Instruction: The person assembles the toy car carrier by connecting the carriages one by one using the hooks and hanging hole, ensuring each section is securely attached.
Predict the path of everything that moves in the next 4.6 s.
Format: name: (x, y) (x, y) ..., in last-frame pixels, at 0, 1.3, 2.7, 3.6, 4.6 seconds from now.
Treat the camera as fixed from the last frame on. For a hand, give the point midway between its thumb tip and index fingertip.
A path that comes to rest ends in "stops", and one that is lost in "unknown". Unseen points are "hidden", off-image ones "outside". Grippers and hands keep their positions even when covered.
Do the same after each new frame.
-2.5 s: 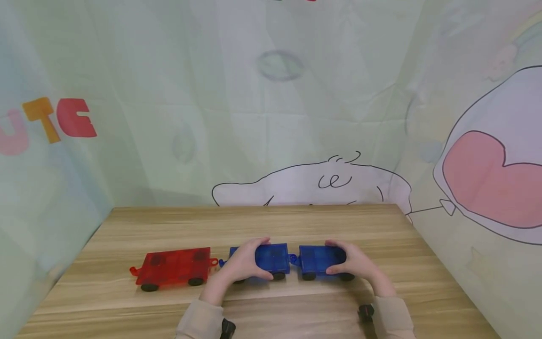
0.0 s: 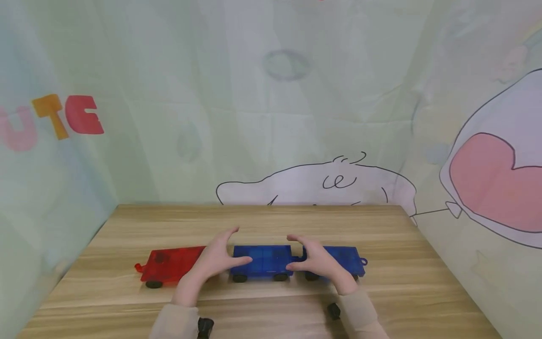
left hand: (236, 240) (203, 256) (205, 252) stops
right hand: (276, 249) (258, 255) unknown

